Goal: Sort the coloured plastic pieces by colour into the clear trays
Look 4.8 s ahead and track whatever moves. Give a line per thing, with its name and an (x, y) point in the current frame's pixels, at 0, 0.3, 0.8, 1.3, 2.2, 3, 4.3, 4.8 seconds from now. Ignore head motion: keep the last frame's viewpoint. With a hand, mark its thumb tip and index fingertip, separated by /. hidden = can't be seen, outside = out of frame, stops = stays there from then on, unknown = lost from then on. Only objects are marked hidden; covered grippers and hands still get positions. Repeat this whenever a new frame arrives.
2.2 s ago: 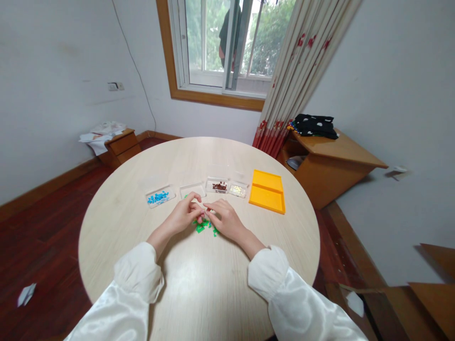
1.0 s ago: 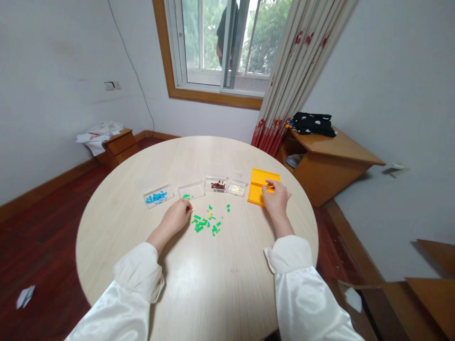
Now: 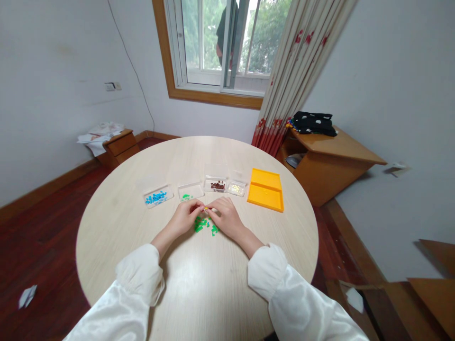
small yellow plastic piece: (206, 208) (208, 206) (264, 185) hidden hidden hidden hidden hidden
left hand: (204, 207)/(205, 212) (199, 202)/(198, 211) (190, 216)/(191, 219) (191, 220)/(193, 223) (202, 210)/(198, 209) (199, 206)/(202, 207) (201, 207)/(202, 210) (210, 209)/(206, 215)
right hand: (205, 210)/(204, 211) (209, 206)/(208, 208) (264, 186)/(261, 185) (266, 187)/(263, 184) (206, 211)/(203, 210) (237, 189)/(235, 192) (245, 187)/(241, 184) (206, 212)/(206, 211)

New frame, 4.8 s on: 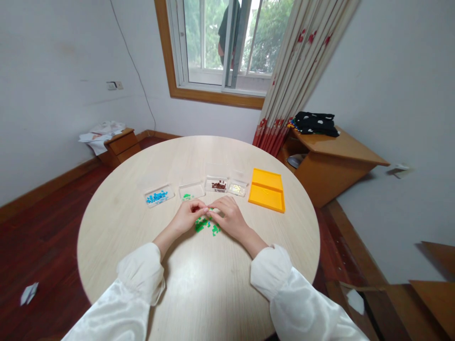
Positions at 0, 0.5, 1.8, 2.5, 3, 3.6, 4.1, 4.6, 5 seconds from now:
small yellow plastic piece: (210, 217) (210, 217) hidden (206, 209) (238, 188) hidden hidden hidden hidden
left hand: (211, 209)/(207, 215) (206, 212)/(210, 213) (204, 214)/(205, 217) (207, 209)/(202, 210) (208, 218)/(210, 221) (204, 219)/(208, 222) (198, 220)/(206, 224) (202, 219)/(206, 222) (207, 210)/(207, 212)
right hand: (207, 212)/(206, 211) (237, 191)/(235, 192) (260, 187)/(259, 181) (206, 214)/(204, 211) (238, 190)/(237, 192) (262, 190)/(262, 185) (261, 189)/(261, 184) (259, 188)/(258, 184) (231, 197)/(226, 195)

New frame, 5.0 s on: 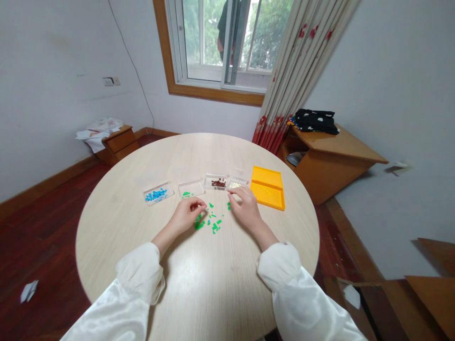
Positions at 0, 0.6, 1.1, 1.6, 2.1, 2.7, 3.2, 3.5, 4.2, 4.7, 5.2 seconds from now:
left hand: (206, 207)/(206, 210) (210, 207)/(209, 214) (206, 215)/(211, 216) (205, 216)/(209, 218) (205, 212)/(207, 215) (210, 208)/(208, 213) (206, 220)/(207, 222) (204, 221)/(207, 224) (211, 210)/(208, 212) (209, 215)/(212, 217) (206, 221)/(211, 224)
right hand: (230, 195)/(225, 193) (215, 203)/(215, 207) (262, 184)/(261, 183) (260, 185)/(260, 181) (244, 188)/(240, 185) (207, 210)/(208, 213) (258, 184)/(255, 183) (263, 185)/(261, 179) (207, 213)/(206, 208) (231, 194)/(230, 198) (261, 184)/(264, 178)

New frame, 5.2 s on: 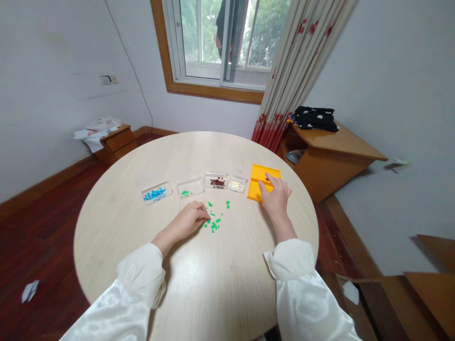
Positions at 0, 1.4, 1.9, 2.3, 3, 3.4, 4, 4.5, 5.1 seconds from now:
small green plastic piece: (210, 204) (210, 204) (209, 203) (209, 204) (209, 205) (180, 189) hidden hidden hidden
left hand: (206, 219)/(211, 222) (153, 188)/(155, 189) (149, 187)/(147, 198) (164, 186)/(160, 199) (207, 208)/(208, 209) (179, 189)/(182, 187) (187, 195)/(180, 205) (204, 205)/(203, 208) (204, 206)/(205, 208)
right hand: (262, 181)/(265, 174) (216, 206)/(211, 206) (215, 210)/(205, 206) (215, 209)/(210, 209) (209, 206)/(208, 204) (211, 207)/(205, 206) (212, 213)/(211, 214) (214, 206)/(211, 207) (211, 209)/(209, 209)

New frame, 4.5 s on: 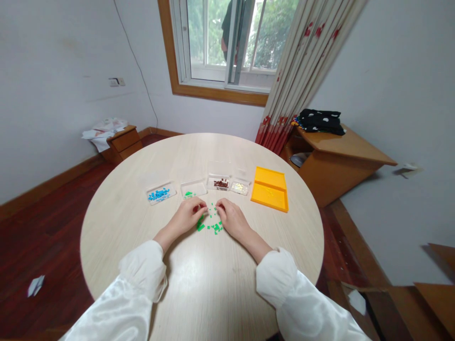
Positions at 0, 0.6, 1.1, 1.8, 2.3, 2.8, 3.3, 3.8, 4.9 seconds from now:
clear plastic tray with green pieces: (193, 189) (193, 189) (193, 189) (193, 189) (193, 189) (193, 189) (193, 189) (193, 189) (199, 198)
left hand: (207, 208)/(206, 210) (207, 208)/(208, 210) (186, 193)/(186, 196) (190, 194)/(185, 205) (188, 198)/(182, 208) (211, 209)/(210, 207) (211, 210)/(211, 212) (185, 190)/(185, 192) (194, 205)/(198, 206)
right hand: (217, 209)/(214, 210) (214, 212)/(212, 211) (217, 210)/(211, 208) (216, 212)/(212, 210) (211, 216)/(210, 217) (214, 207)/(214, 212) (212, 208)/(211, 213) (214, 216)/(213, 213) (218, 213)/(215, 217)

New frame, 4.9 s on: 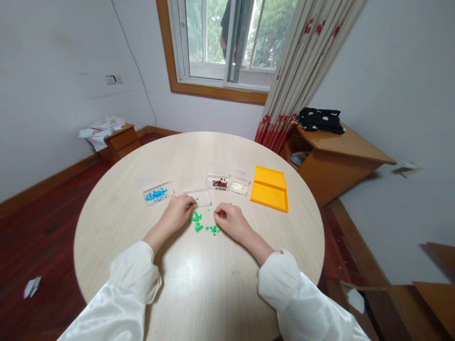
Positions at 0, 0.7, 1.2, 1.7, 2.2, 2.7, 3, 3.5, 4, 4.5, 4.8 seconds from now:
clear plastic tray with green pieces: (197, 199) (206, 203) (209, 202) (202, 199) stops
left hand: (192, 206)/(196, 207) (200, 209)/(205, 210) (199, 207)/(205, 209) (195, 204)/(199, 205) (195, 204)/(200, 201) (204, 211)/(205, 211) (211, 216)/(211, 215) (207, 211)/(208, 212) (191, 198)/(192, 200) (190, 196)/(190, 189) (194, 200)/(188, 211)
right hand: (217, 215)/(214, 218) (220, 204)/(217, 204) (227, 200)/(219, 195) (221, 209)/(216, 207) (215, 212)/(207, 210) (214, 212)/(213, 214) (213, 208)/(211, 212) (210, 208)/(206, 214) (221, 201)/(215, 204) (212, 215)/(207, 213) (214, 214)/(211, 216)

